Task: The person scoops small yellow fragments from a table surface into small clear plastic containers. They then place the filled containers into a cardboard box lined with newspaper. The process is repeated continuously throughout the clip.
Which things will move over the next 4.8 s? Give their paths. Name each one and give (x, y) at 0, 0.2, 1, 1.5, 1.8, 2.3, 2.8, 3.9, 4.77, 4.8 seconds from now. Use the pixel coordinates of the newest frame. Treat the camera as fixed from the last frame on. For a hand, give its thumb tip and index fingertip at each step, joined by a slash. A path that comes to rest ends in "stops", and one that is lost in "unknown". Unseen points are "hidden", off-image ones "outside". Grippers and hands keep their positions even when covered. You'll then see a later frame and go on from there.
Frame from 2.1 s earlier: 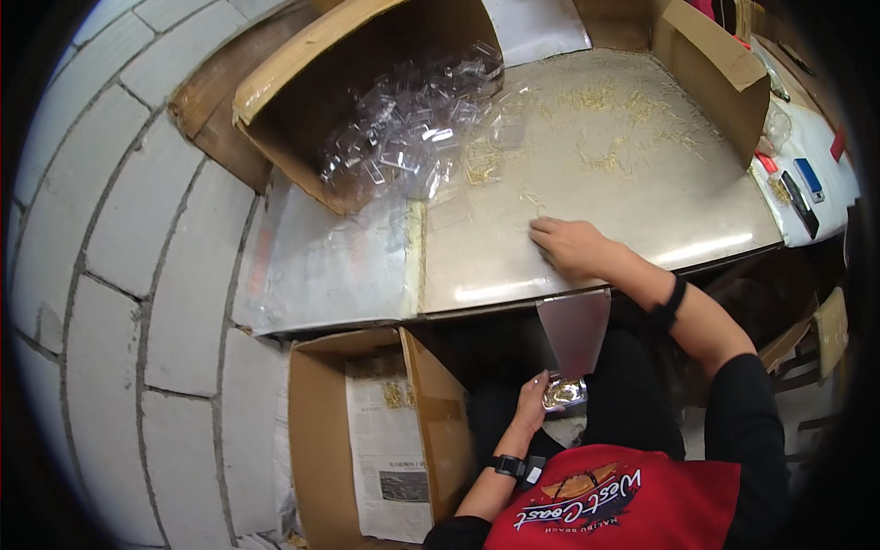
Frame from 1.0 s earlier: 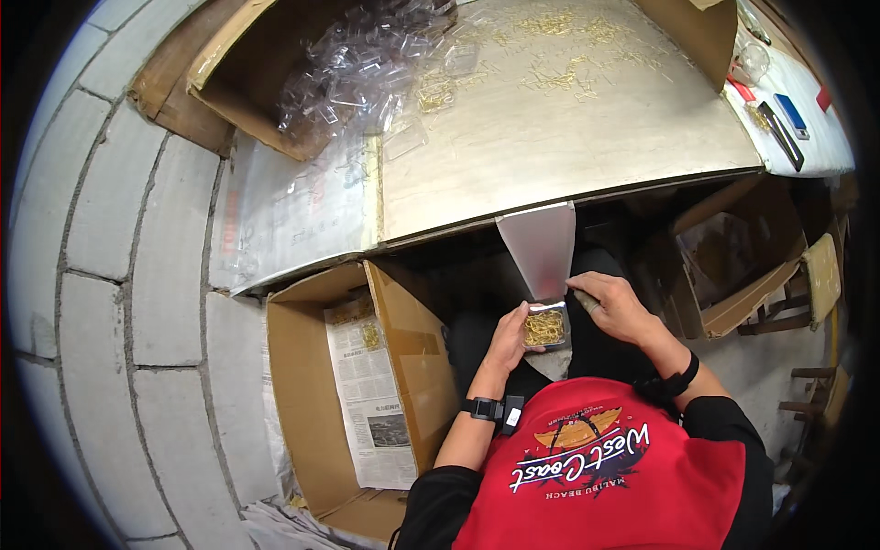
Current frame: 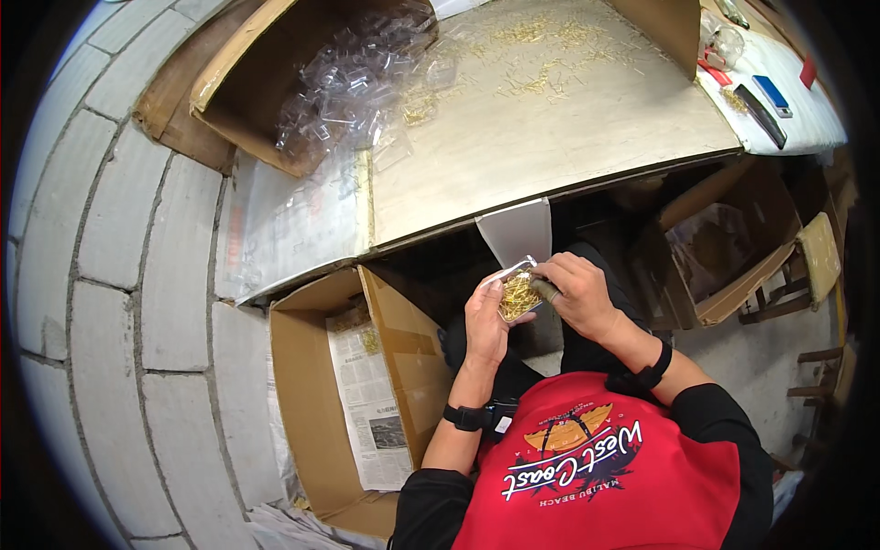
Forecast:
clear plastic container: (517, 294) (511, 281) (294, 316) (347, 352) (345, 342) stops
clear plastic container: hidden hidden hidden hidden hidden hidden (261, 240) (538, 315) stops
left hand: (495, 281)/(511, 271) (482, 271)/(503, 262) (283, 315)/(295, 301) (355, 359)/(358, 358) (351, 368)/(351, 364) (268, 232)/(257, 237) (260, 244)/(253, 242) (510, 288)/(528, 289) (513, 292)/(534, 294) (513, 293)/(534, 295)
right hand: (541, 285)/(540, 271) (539, 285)/(538, 269) (537, 231)/(519, 199) (522, 252)/(495, 232) (511, 242)/(486, 225) (521, 62)/(540, 47) (539, 91)/(548, 71) (472, 194)/(463, 173) (550, 314)/(528, 296) (548, 317)/(526, 300)

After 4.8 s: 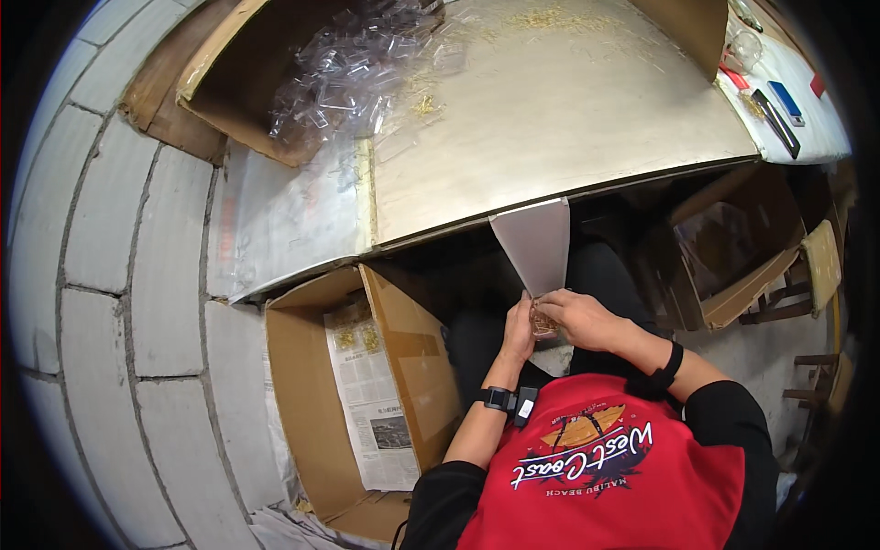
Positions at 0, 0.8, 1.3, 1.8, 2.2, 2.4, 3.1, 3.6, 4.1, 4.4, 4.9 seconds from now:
clear plastic container: (546, 320) (530, 328) (532, 317) (547, 306) (546, 323) (535, 325) (524, 302) (526, 304) (533, 307) (523, 318) (521, 308)
left hand: (523, 291)/(544, 293) (512, 309)/(523, 308) (514, 300)/(522, 297) (530, 286)/(537, 284) (523, 297)/(543, 303) (511, 303)/(533, 308) (500, 279)/(525, 276) (500, 294)/(514, 281) (508, 287)/(524, 286) (494, 285)/(519, 281) (500, 284)/(517, 280)
right hand: (561, 319)/(539, 301) (611, 57)/(609, 43) (566, 159)/(553, 135) (504, 221)/(493, 196) (587, 285)/(575, 267) (578, 304)/(569, 282) (551, 312)/(532, 283) (568, 291)/(557, 266) (558, 290)/(552, 260) (537, 334)/(516, 298) (541, 329)/(522, 292)

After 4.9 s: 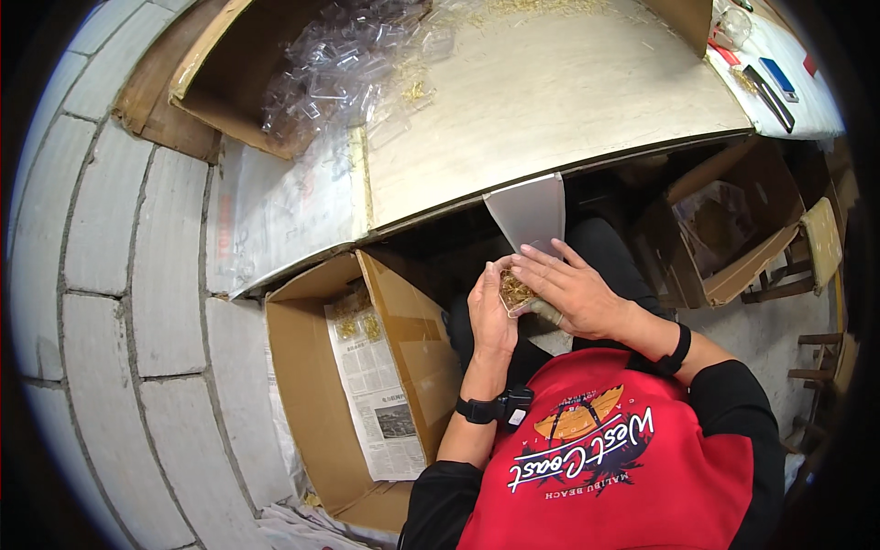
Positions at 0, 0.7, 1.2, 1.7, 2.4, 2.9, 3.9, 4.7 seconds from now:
clear plastic container: (517, 287) (516, 275) (517, 268) (522, 276) (527, 276) (532, 281) (306, 326) (351, 349)
left hand: (495, 264)/(512, 259) (505, 304)/(506, 248) (512, 282)/(503, 251) (491, 265)/(508, 257) (497, 264)/(514, 255) (502, 267)/(522, 257) (292, 340)/(298, 332) (343, 373)/(340, 369)
right hand: (539, 308)/(517, 270) (546, 286)/(528, 250) (562, 278)/(548, 246) (570, 258)/(563, 235) (551, 265)/(559, 234) (534, 297)/(527, 245) (577, 218)/(571, 174) (556, 170)/(538, 135)

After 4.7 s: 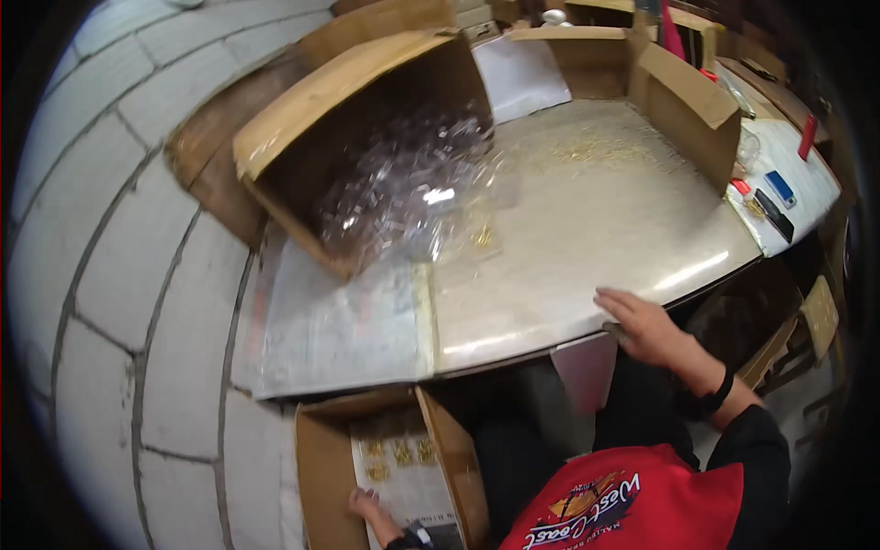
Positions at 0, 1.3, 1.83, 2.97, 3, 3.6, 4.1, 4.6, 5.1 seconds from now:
clear plastic container: hidden (491, 302) (523, 372) (585, 426) (585, 424) (580, 440) (583, 429) (578, 438) (555, 431)
left hand: (358, 491)/(354, 487) (457, 303)/(467, 285) (500, 360)/(510, 349) (560, 408)/(579, 405) (559, 407)/(578, 404) (561, 431)/(574, 426) (561, 416)/(571, 411) (561, 417)/(570, 411) (526, 422)/(541, 421)
right hand: (610, 329)/(600, 300) (563, 288)/(555, 257) (581, 257)/(581, 233) (618, 400)/(609, 388) (616, 403)/(607, 391) (612, 413)/(604, 404) (596, 407)/(593, 401) (587, 435)/(575, 413) (565, 249)/(558, 233)

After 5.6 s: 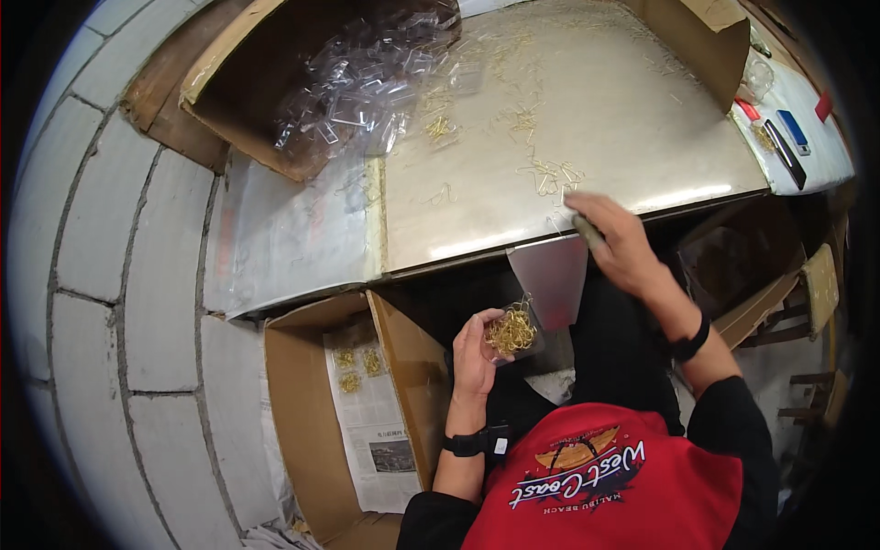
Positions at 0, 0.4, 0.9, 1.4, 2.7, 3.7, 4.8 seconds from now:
clear plastic container: (510, 330) (526, 333) (530, 341) (537, 340) (530, 347) (538, 346) (555, 337)
left hand: (472, 316)/(498, 311) (494, 317)/(515, 311) (510, 317)/(525, 308) (513, 321)/(533, 316) (506, 322)/(525, 314) (536, 340)/(534, 323) (533, 308)/(550, 310)
right hand: (583, 222)/(572, 201) (546, 318)/(529, 292) (541, 363)/(531, 327) (543, 346)/(538, 301) (538, 365)/(526, 335) (554, 324)/(548, 311) (560, 263)/(553, 235)

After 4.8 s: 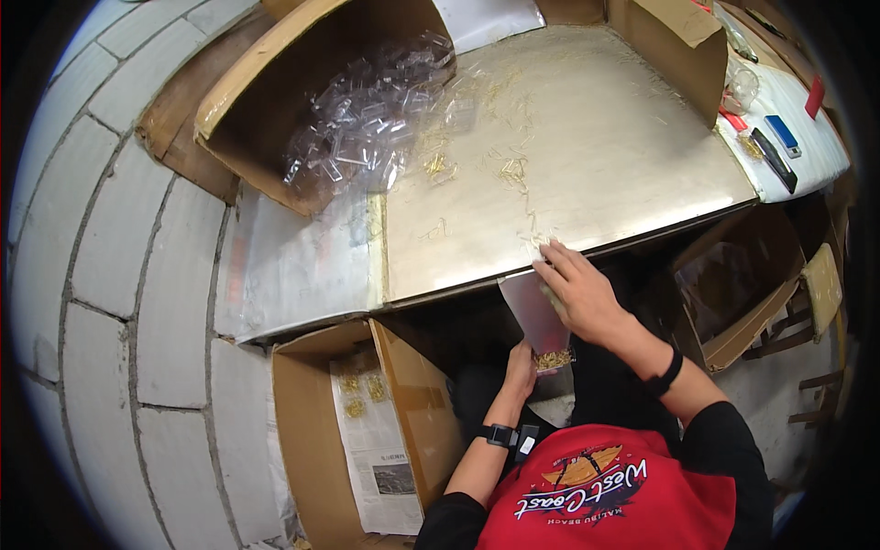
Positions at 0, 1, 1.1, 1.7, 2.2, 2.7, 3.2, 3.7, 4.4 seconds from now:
clear plastic container: (553, 360) (555, 365) (552, 364) (531, 374) (521, 355) (441, 350) (391, 409) (442, 413) hidden
left hand: (530, 333)/(547, 335) (534, 338)/(553, 338) (532, 337)/(552, 338) (519, 353)/(533, 350) (495, 327)/(524, 321) (392, 346)/(425, 331) (374, 413)/(377, 405) (433, 423)/(437, 424) (415, 197)/(408, 206)
right hand: (550, 289)/(542, 263) (568, 348)/(556, 323) (572, 360)/(558, 335) (555, 393)/(541, 365) (544, 387)/(533, 347) (571, 346)/(557, 322) (558, 347)/(535, 331) (530, 344)/(503, 330) (500, 86)/(510, 73)

